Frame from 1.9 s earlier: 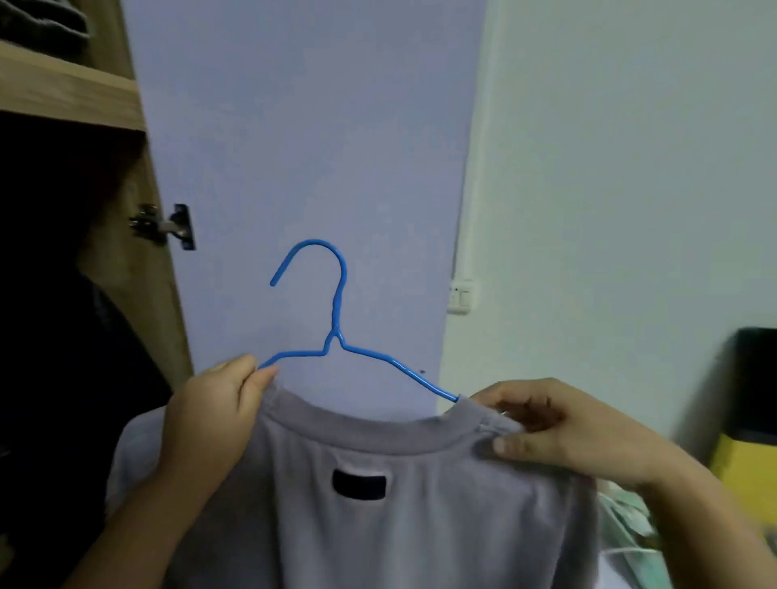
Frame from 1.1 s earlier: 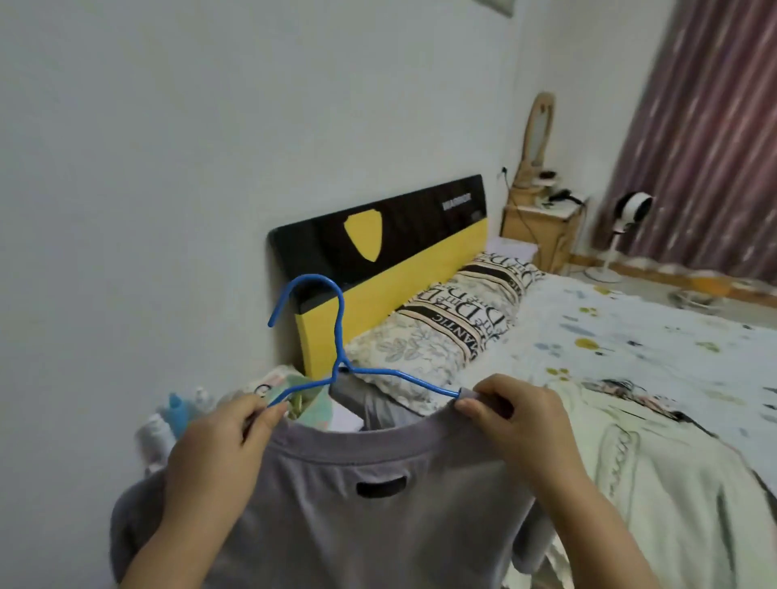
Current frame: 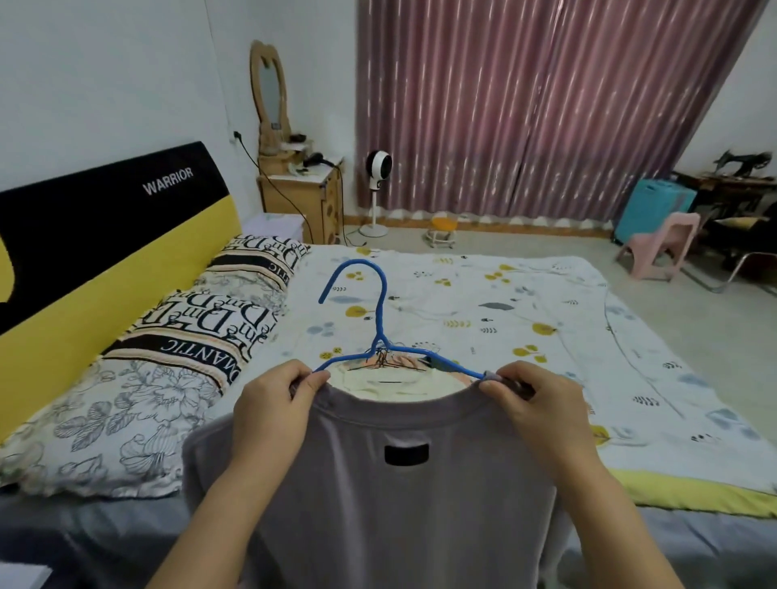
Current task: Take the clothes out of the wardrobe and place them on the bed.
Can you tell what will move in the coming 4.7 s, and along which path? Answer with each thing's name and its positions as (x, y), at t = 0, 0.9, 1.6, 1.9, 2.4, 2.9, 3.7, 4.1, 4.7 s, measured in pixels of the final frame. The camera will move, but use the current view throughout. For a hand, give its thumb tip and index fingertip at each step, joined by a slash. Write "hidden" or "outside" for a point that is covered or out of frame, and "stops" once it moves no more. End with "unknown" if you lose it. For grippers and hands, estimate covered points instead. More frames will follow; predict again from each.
lavender sweatshirt on blue hanger: (395, 516) (386, 391) (383, 433) stops
left hand: (324, 369)/(320, 390) (365, 325)/(362, 333) (369, 367)/(368, 374) (378, 336)/(379, 336) (336, 356)/(324, 341) (91, 543)/(47, 516) unknown
right hand: (483, 382)/(488, 388) (430, 358)/(436, 349) (405, 373)/(407, 374) (404, 344)/(404, 344) (381, 361)/(373, 346) (203, 473)/(175, 432) unknown

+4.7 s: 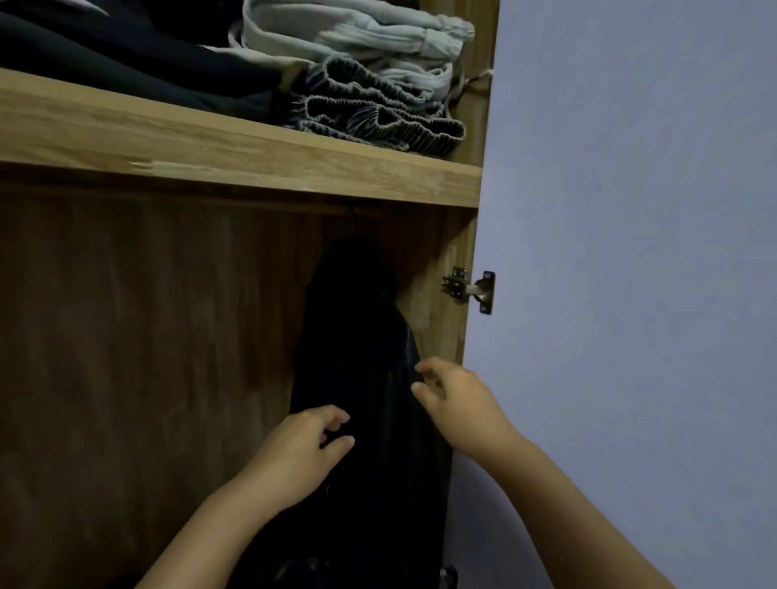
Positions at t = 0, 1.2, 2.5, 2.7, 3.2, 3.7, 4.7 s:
black leather jacket on blue hanger: (370, 437) (365, 412) outside outside hidden hidden hidden
left hand: (353, 433)/(355, 406) (283, 327)/(294, 316) outside unknown
right hand: (410, 379)/(412, 360) (390, 336)/(373, 321) unknown

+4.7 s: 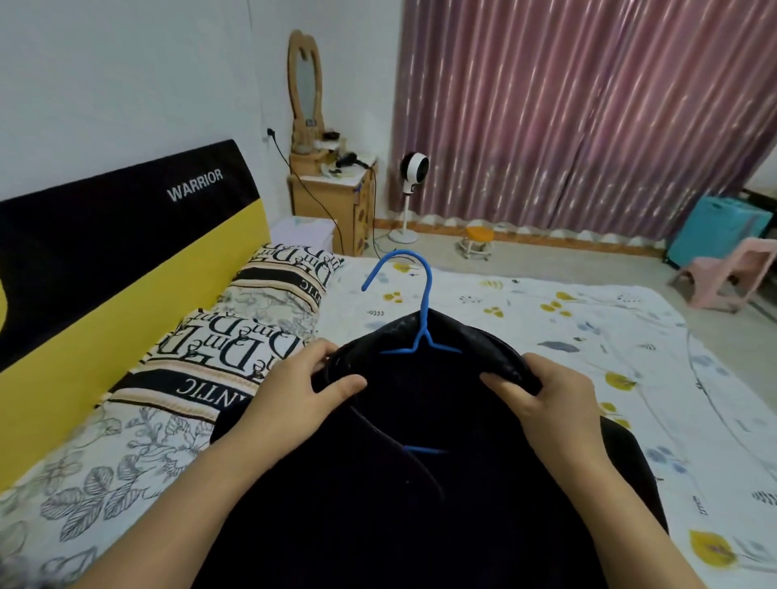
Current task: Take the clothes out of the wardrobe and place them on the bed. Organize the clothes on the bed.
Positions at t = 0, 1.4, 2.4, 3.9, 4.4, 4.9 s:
black leather jacket on blue hanger: (419, 504) (196, 393) (197, 428) (173, 406) (237, 417) (237, 417)
left hand: (368, 370)/(351, 370) (21, 208)/(20, 221) (154, 308)/(146, 292) (263, 344)/(266, 344) (327, 398)/(331, 401) (375, 438)/(381, 433)
right hand: (481, 371)/(507, 390) (228, 229)/(249, 248) (188, 356)/(213, 343) (270, 358)/(274, 361) (372, 407)/(371, 406) (462, 465)/(462, 454)

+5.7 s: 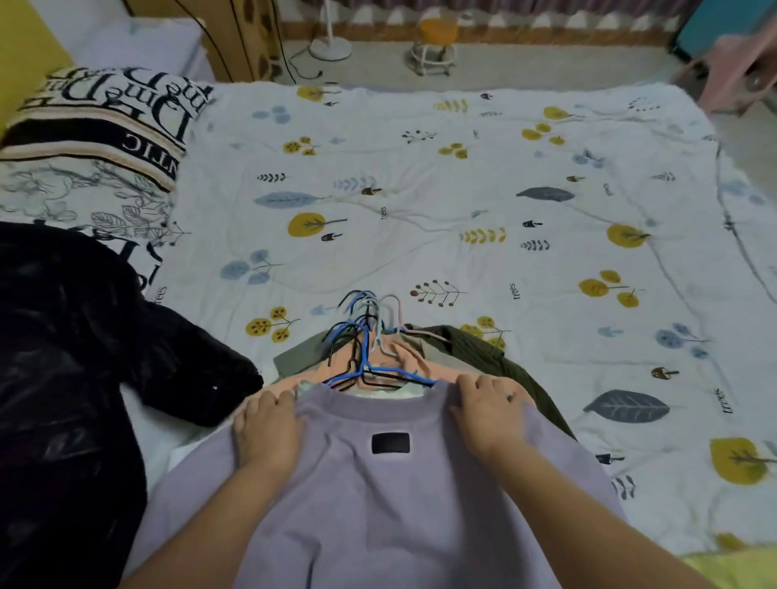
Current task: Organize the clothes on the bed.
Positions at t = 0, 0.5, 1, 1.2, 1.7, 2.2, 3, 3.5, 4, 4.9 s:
lavender sweatshirt on blue hanger: (382, 516) (388, 588) hidden hidden hidden hidden hidden outside outside (739, 462)
left hand: (303, 406)/(290, 393) (272, 432)/(263, 439) outside unknown
right hand: (461, 395)/(462, 382) (504, 414)/(492, 409) outside unknown

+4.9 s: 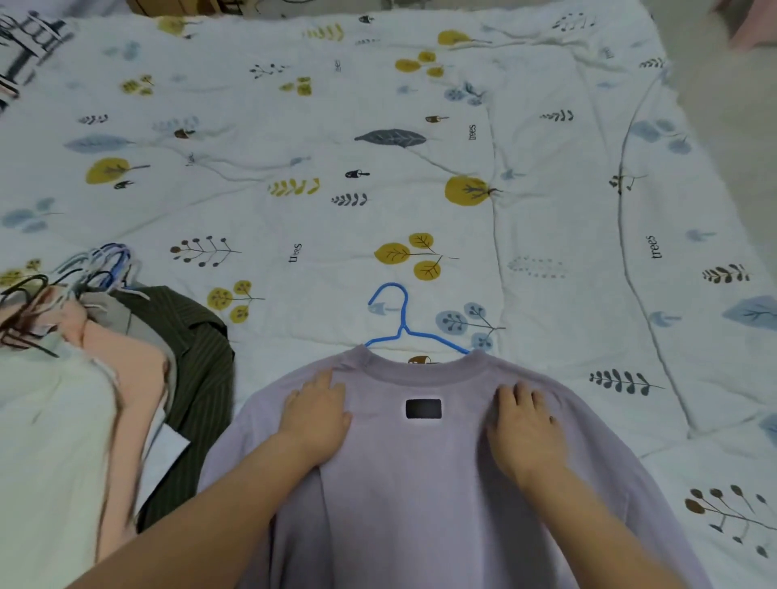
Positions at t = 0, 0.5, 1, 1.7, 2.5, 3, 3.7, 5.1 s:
cream lace-up knit top on black hanger: (49, 461) (49, 461) (49, 461) (33, 490) outside outside hidden hidden
left hand: (349, 407)/(335, 383) (219, 359)/(240, 341) outside outside outside unknown
right hand: (494, 412)/(503, 388) (392, 416)/(384, 428) (29, 406)/(43, 409) (62, 377)/(68, 372) outside unknown

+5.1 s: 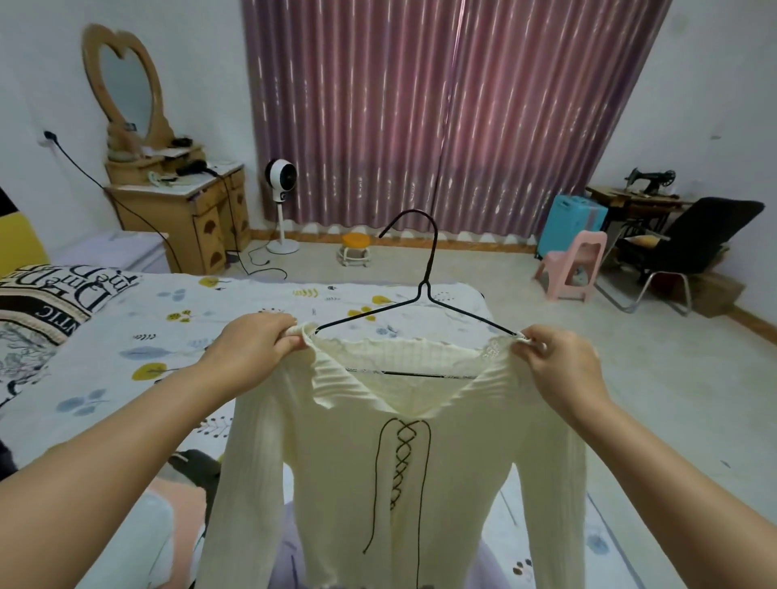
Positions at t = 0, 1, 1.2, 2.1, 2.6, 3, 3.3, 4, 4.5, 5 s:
cream lace-up knit top on black hanger: (401, 480) (355, 379) (352, 384) (360, 410) stops
pale green zip jacket on black hanger: (128, 546) (128, 546) (128, 546) (128, 546) (128, 546) (128, 546) (128, 546) (128, 546) outside outside
left hand: (304, 327)/(282, 343) (296, 280)/(286, 288) (311, 295)/(296, 280) (337, 361)/(332, 358) (279, 398)/(271, 403) (185, 453)/(182, 459) (106, 498)/(106, 498) outside/(1, 492) outside outside
right hand: (517, 338)/(521, 345) (399, 278)/(398, 283) (384, 288)/(393, 279) (371, 356)/(371, 354) (314, 384)/(307, 381) (249, 433)/(246, 433) (179, 477)/(174, 475) (139, 507)/(145, 488) (102, 493)/(109, 492) outside

